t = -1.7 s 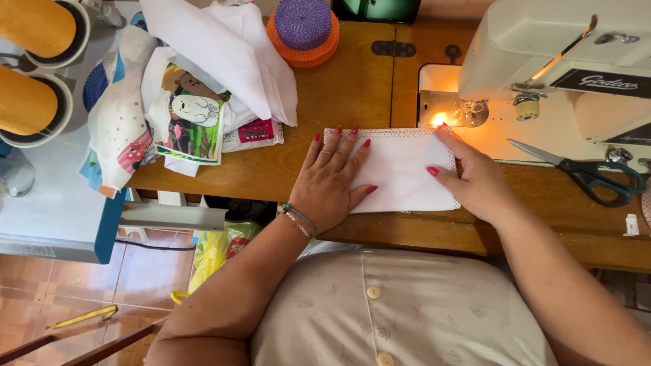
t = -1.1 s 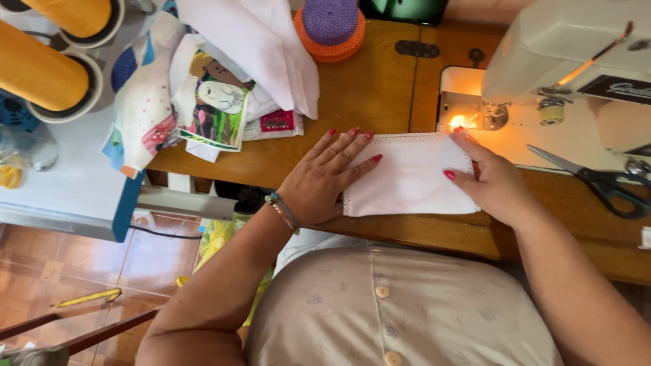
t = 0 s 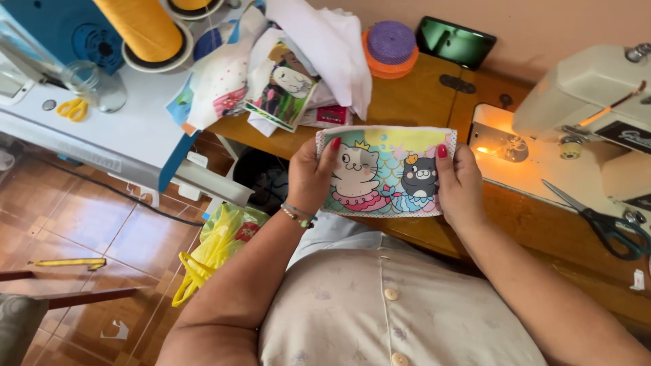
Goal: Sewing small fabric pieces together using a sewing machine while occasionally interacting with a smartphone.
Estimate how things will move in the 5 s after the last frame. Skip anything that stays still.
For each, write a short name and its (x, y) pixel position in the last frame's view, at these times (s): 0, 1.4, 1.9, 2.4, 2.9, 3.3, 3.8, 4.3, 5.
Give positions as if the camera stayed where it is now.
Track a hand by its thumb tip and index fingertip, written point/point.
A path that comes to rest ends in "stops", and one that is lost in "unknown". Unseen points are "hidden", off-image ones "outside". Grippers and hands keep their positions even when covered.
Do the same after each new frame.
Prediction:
white fabric pouch with cartoon cat print: (384, 171) (142, 264) outside outside hidden hidden hidden hidden hidden
left hand: (337, 142)/(334, 158) (135, 260)/(129, 268) outside (239, 272)/(240, 266) (293, 202)/(298, 201) (322, 194)/(313, 183) (338, 227)/(341, 221) (391, 148)/(403, 145) (417, 29)/(406, 29)

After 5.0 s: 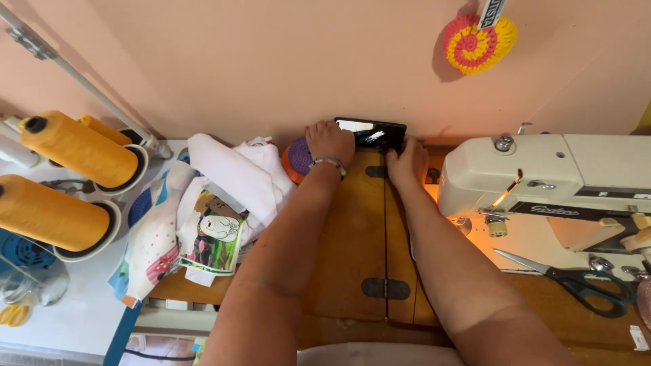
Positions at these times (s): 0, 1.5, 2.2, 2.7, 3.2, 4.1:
black smartphone: (370, 134) (364, 161) (360, 163) (360, 164) (360, 165) (366, 163)
left hand: (343, 132)/(335, 132) (342, 151)/(347, 139) (336, 151)/(344, 148) (339, 149)/(348, 149) (343, 150)/(352, 150) (353, 175)/(357, 150)
right hand: (392, 150)/(403, 139) (361, 204)/(364, 175) (363, 206)/(362, 173) (364, 201)/(362, 174) (363, 202)/(363, 177) (364, 198)/(368, 175)

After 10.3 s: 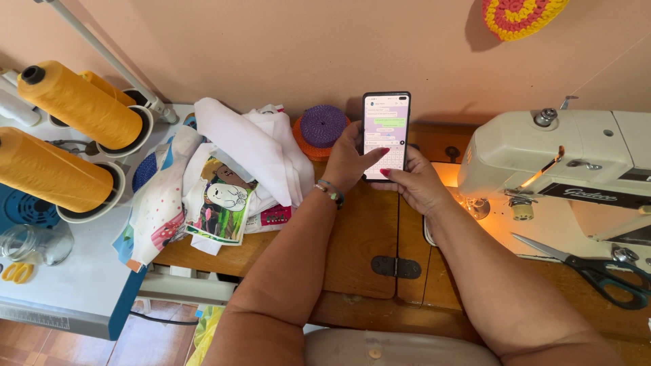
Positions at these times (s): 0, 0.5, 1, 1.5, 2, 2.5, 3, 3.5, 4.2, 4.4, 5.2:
left hand: (387, 149)/(375, 122) (383, 152)/(380, 124) (378, 153)/(382, 123) (376, 152)/(382, 123) (375, 155)/(382, 119) (372, 155)/(383, 118) (371, 155)/(381, 120) (380, 156)/(384, 120) (390, 156)/(379, 121) (393, 155)/(383, 122) (368, 141)/(385, 122)
right hand: (382, 171)/(386, 150) (402, 143)/(392, 149) (408, 138)/(392, 148) (411, 139)/(391, 146) (408, 141)/(392, 148) (401, 144)/(392, 150) (411, 139)/(391, 147) (412, 140)/(390, 145) (410, 139)/(391, 146) stops

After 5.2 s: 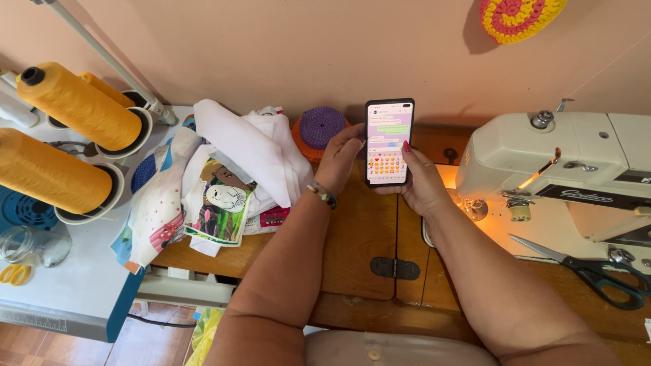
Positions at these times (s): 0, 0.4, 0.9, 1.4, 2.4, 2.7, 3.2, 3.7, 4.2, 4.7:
left hand: (367, 143)/(384, 123) (365, 140)/(380, 121) (363, 137)/(376, 121) (366, 131)/(373, 121) (368, 130)/(375, 121) (371, 150)/(376, 124) (374, 162)/(380, 128) (375, 157)/(378, 124) (379, 159)/(378, 126) (381, 162)/(386, 128)
right hand: (404, 143)/(391, 149) (412, 139)/(386, 147) (408, 140)/(386, 149) (405, 142)/(388, 151) (404, 145)/(388, 153) (400, 148)/(388, 150) (382, 167)/(389, 152) (386, 165)/(386, 150) (384, 169)/(388, 149) (387, 161)/(390, 150)

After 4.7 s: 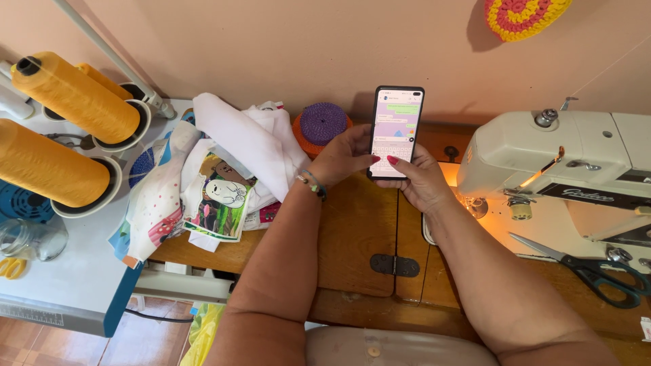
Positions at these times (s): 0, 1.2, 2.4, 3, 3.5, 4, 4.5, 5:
left hand: (383, 160)/(389, 125) (384, 142)/(381, 125) (389, 152)/(387, 126) (370, 136)/(379, 129) (368, 137)/(379, 129) (365, 136)/(377, 127) (373, 134)/(382, 130) (376, 132)/(382, 131)
right hand: (389, 158)/(392, 147) (392, 152)/(392, 142) (415, 137)/(398, 143) (380, 171)/(386, 145) (379, 176)/(389, 143) (378, 177)/(388, 144) (387, 166)/(391, 142) (389, 162)/(390, 143)

